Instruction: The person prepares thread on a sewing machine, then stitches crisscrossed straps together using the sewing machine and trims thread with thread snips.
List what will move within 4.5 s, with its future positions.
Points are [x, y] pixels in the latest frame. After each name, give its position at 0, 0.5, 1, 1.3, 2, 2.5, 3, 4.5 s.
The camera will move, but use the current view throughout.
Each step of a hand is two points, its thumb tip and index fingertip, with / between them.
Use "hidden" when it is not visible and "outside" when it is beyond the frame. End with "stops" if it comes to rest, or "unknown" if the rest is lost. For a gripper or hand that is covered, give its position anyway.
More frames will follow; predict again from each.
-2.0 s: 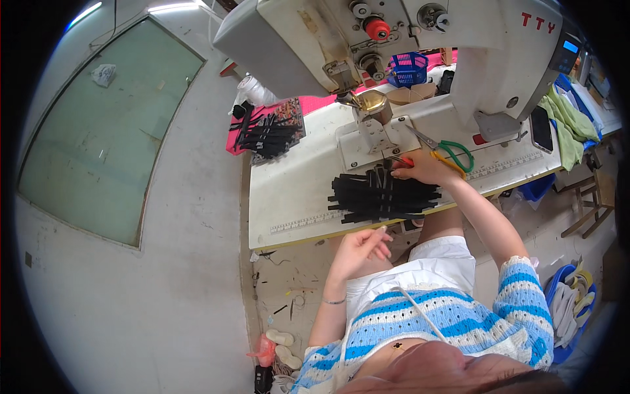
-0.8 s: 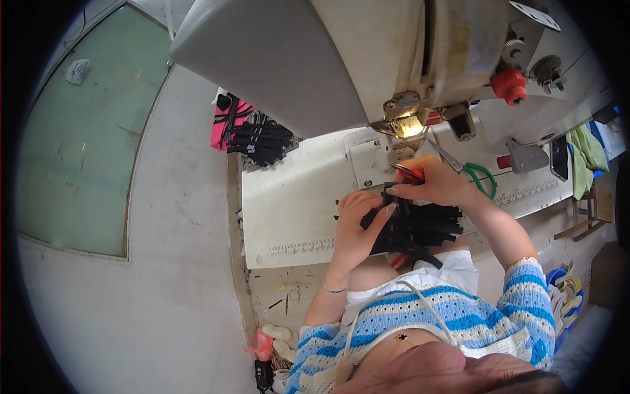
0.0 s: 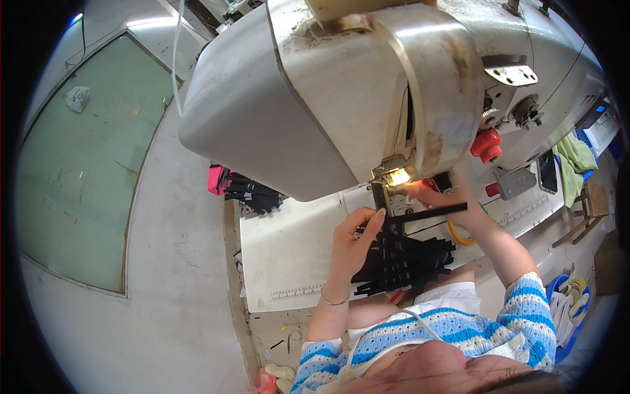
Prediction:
red thread snips: [429, 184] [437, 186] [445, 188] [449, 189] [431, 235] [425, 230] [420, 227] [416, 201]
black crisscrossed strap piece: [395, 222] [393, 216] [394, 218] [393, 218] [392, 216] [390, 211] [388, 208] [381, 186]
left hand: [382, 217]/[380, 224] [382, 196]/[386, 204] [380, 196]/[385, 205] [380, 195]/[385, 206] [380, 201]/[382, 204] [379, 197]/[380, 202] [371, 193]/[371, 192] [374, 199]/[381, 208]
right hand: [412, 194]/[415, 198] [410, 167]/[412, 163] [406, 171]/[408, 164] [434, 184]/[429, 181] [418, 237]/[416, 234] [400, 229]/[410, 242] [396, 225]/[404, 237] [393, 198]/[403, 215]

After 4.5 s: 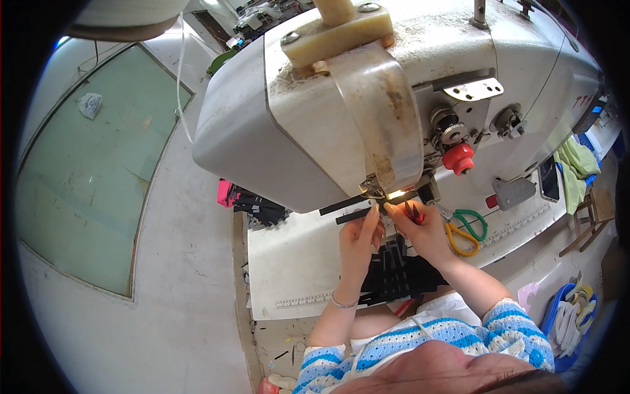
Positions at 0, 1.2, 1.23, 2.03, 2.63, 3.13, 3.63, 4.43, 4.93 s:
red thread snips: [413, 214] [413, 211] [413, 212] [436, 218] [417, 215] [417, 222] [417, 225] [493, 205] [497, 206]
black crisscrossed strap piece: [382, 200] [377, 197] [377, 197] [361, 199] [370, 213] [371, 216] [362, 214] [384, 213] [387, 204]
left hand: [373, 212]/[380, 220] [371, 199]/[375, 214] [371, 199]/[375, 214] [303, 182]/[307, 172] [359, 206]/[360, 209] [362, 199]/[365, 213] [336, 203]/[344, 204] [389, 236]/[398, 239] [388, 226]/[399, 224]
right hand: [391, 211]/[401, 228] [394, 209]/[388, 220] [394, 209]/[388, 220] [416, 209]/[410, 225] [396, 217]/[389, 228] [394, 223]/[386, 228] [396, 225]/[388, 230] [478, 192]/[466, 191] [481, 191]/[470, 189]

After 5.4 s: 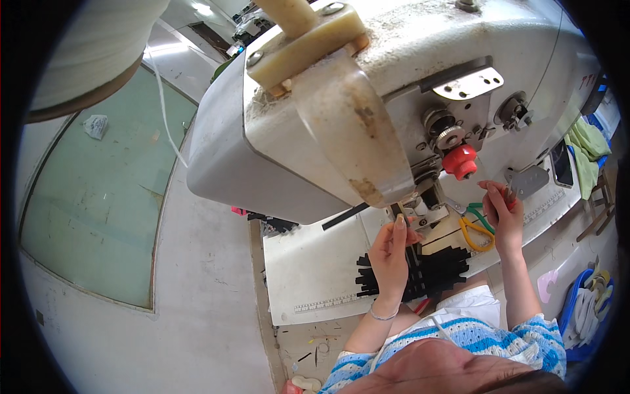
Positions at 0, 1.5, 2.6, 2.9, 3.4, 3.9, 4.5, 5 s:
red thread snips: [511, 198] [508, 201] [473, 201] [435, 210] [433, 214] [434, 214] [432, 212] [457, 202]
black crisscrossed strap piece: [386, 201] [376, 203] [370, 218] [370, 221] [367, 220] [368, 219] [367, 218] [377, 220]
left hand: [399, 222]/[412, 224] [386, 208]/[401, 216] [366, 196]/[361, 183] [371, 202]/[369, 194] [357, 195]/[360, 180] [361, 195]/[361, 180] [364, 199]/[363, 182] [375, 211]/[376, 209]
right hand: [492, 186]/[481, 185] [491, 189]/[480, 189] [452, 195]/[443, 186] [422, 207]/[420, 197] [423, 212]/[426, 202] [422, 212]/[427, 201] [421, 210]/[426, 201] [439, 197]/[432, 180]

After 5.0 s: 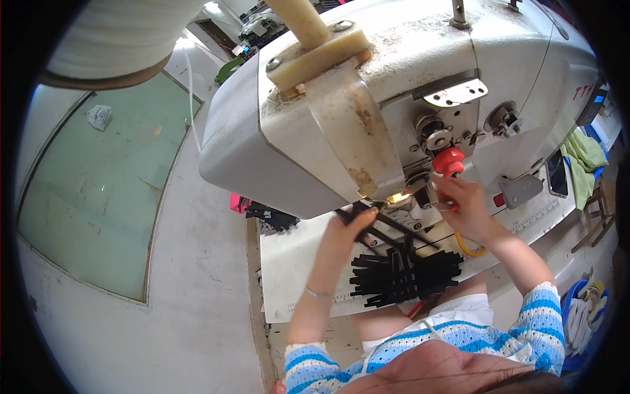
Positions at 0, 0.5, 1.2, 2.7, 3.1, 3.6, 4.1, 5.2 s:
red thread snips: [450, 206] [488, 200] [495, 196] [435, 241] [419, 247] [419, 237] stops
black crisscrossed strap piece: [371, 222] [377, 229] [380, 222] [332, 260] [301, 264] stops
black crisscrossed strap piece: hidden hidden hidden [400, 268] [400, 268] [400, 268] [403, 267] [400, 283]
left hand: [370, 213]/[370, 212] [393, 226]/[392, 228] [385, 220]/[382, 220] [326, 272]/[321, 271] [304, 276]/[279, 275] [410, 268]/[397, 265] [413, 269]/[399, 265] [397, 271]/[396, 268]
right hand: [432, 201]/[426, 184] [472, 187]/[468, 171] [480, 182]/[467, 187] [431, 251]/[428, 236] [410, 252]/[411, 240] [409, 244]/[410, 237] [408, 243]/[413, 237] [404, 248]/[410, 246]

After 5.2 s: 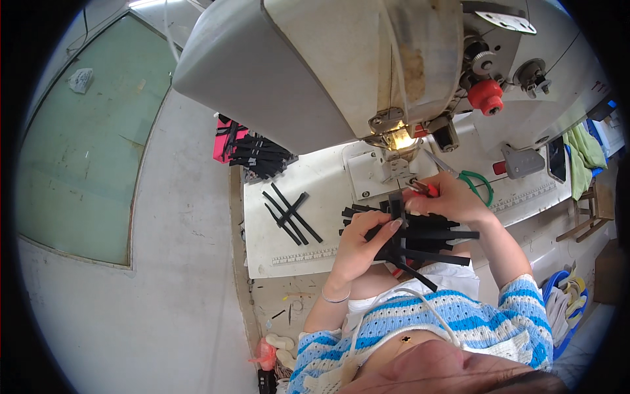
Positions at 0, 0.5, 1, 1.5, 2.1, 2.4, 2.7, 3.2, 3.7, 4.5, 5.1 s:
red thread snips: [425, 189] hidden hidden hidden [430, 209] [427, 199] [424, 190] [425, 175] [422, 167] [431, 172] [439, 181]
black crisscrossed strap piece: [399, 239] [390, 193] [400, 184] [401, 186] [399, 179] [394, 170] [393, 162] [389, 159] [386, 157] [376, 151] [363, 150]
left hand: [396, 226]/[394, 223] [377, 166]/[380, 178] [388, 158]/[392, 164] [387, 164]/[388, 173] [389, 164]/[385, 172] [385, 159]/[373, 153] [377, 192]/[367, 196] [381, 166]/[383, 171] [377, 156]/[380, 158] [371, 147]/[376, 151] [338, 113]/[333, 103]
right hand: [407, 201]/[411, 200] [418, 163]/[416, 170] [451, 130]/[442, 147] [426, 212]/[422, 205] [405, 203]/[414, 215] [402, 192]/[410, 204] [401, 184]/[400, 189] [400, 173]/[401, 183] [400, 168]/[395, 173] [409, 168]/[399, 174] [417, 172]/[408, 184]

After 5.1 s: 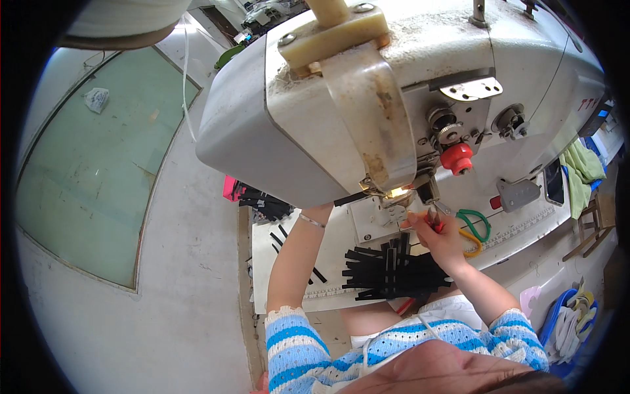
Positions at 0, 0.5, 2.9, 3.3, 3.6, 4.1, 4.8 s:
red thread snips: [434, 222] [420, 220] hidden hidden [589, 206] [541, 218] [531, 226]
black crisscrossed strap piece: [364, 195] [373, 212] [385, 207] [386, 203] [384, 199] stops
left hand: [341, 160]/[337, 150] [364, 193]/[362, 194] [383, 212]/[395, 217] [395, 217]/[408, 226] [392, 211]/[407, 215] [390, 210]/[403, 210] [385, 206]/[402, 208]
right hand: [413, 215]/[405, 226] [399, 218]/[390, 228] unknown

